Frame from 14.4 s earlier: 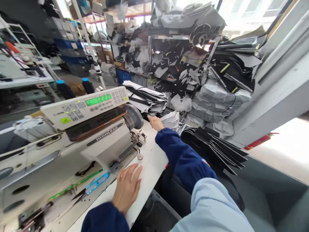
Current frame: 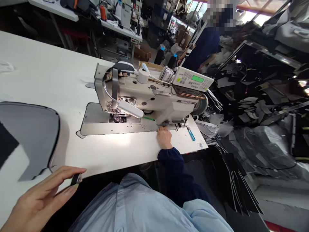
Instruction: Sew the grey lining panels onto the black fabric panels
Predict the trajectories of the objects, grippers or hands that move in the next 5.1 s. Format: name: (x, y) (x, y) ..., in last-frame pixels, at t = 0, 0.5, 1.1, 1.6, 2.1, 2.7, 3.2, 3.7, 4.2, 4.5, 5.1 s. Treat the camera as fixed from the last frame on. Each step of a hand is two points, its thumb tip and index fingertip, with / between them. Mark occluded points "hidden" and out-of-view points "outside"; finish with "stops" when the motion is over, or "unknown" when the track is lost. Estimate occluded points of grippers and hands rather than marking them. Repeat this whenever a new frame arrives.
bobbin wound with black thread: hidden (79, 182) (86, 173) (94, 165) (93, 167) (93, 170) (90, 171) (88, 171) (88, 172) (87, 174) (94, 173)
right hand: (159, 130)/(160, 129) (158, 130)/(156, 128) (166, 180)/(162, 184) (93, 167)/(89, 173) (98, 167)/(111, 171) (92, 162)/(94, 166) (90, 164)/(95, 169) (90, 175)/(98, 180) (93, 180)/(94, 185) (93, 187)/(95, 192) (96, 169)/(101, 174)

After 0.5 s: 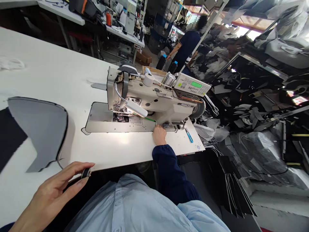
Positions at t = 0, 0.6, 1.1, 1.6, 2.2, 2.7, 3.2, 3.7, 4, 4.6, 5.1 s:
bobbin wound with black thread: (86, 173) (93, 165) (104, 156) (102, 159) (100, 162) (98, 163) (96, 163) (95, 164) (95, 165) (100, 166) (99, 165)
left hand: (84, 175)/(91, 167) (93, 168)/(94, 161) (101, 158)/(104, 145) (102, 163)/(112, 159) (98, 168)/(100, 160) (94, 168)/(96, 162) (92, 167)/(93, 162) (94, 170)/(97, 164) (94, 171)/(96, 165) (96, 171)/(99, 164) (96, 170)/(98, 163)
right hand: (158, 131)/(156, 129) (165, 179)/(161, 182) (105, 156)/(98, 163) (105, 160)/(116, 165) (100, 155)/(101, 159) (98, 157)/(101, 162) (97, 167)/(103, 173) (99, 172)/(100, 177) (99, 178)/(100, 184) (102, 162)/(106, 168) (102, 170)/(104, 176)

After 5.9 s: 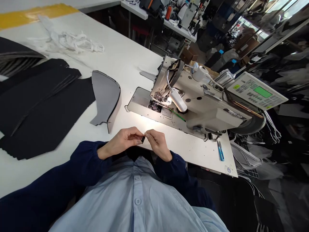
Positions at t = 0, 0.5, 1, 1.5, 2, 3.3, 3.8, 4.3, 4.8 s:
bobbin wound with black thread: (143, 139) (139, 132) hidden hidden hidden hidden hidden hidden hidden
left hand: (142, 142)/(143, 139) (143, 137)/(143, 132) (148, 131)/(150, 121) (146, 114)/(150, 110) (151, 111)/(153, 106) (159, 112)/(157, 114) (145, 109)/(147, 110) (146, 109)/(144, 112) (139, 97)/(141, 98)
right hand: (146, 135)/(144, 140) (155, 131)/(152, 131) (148, 133)/(144, 125) (160, 111)/(158, 111) (159, 110)/(157, 108) (166, 119)/(164, 116) (152, 121)/(148, 117) (155, 112)/(153, 108) (157, 115)/(158, 109)

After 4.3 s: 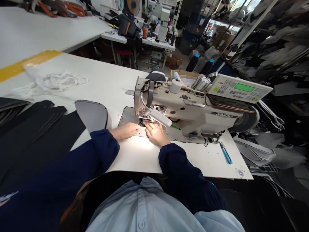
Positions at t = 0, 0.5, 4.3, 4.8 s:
left hand: (136, 129)/(135, 132) (128, 117)/(131, 117) (126, 114)/(128, 113) (132, 118)/(136, 118)

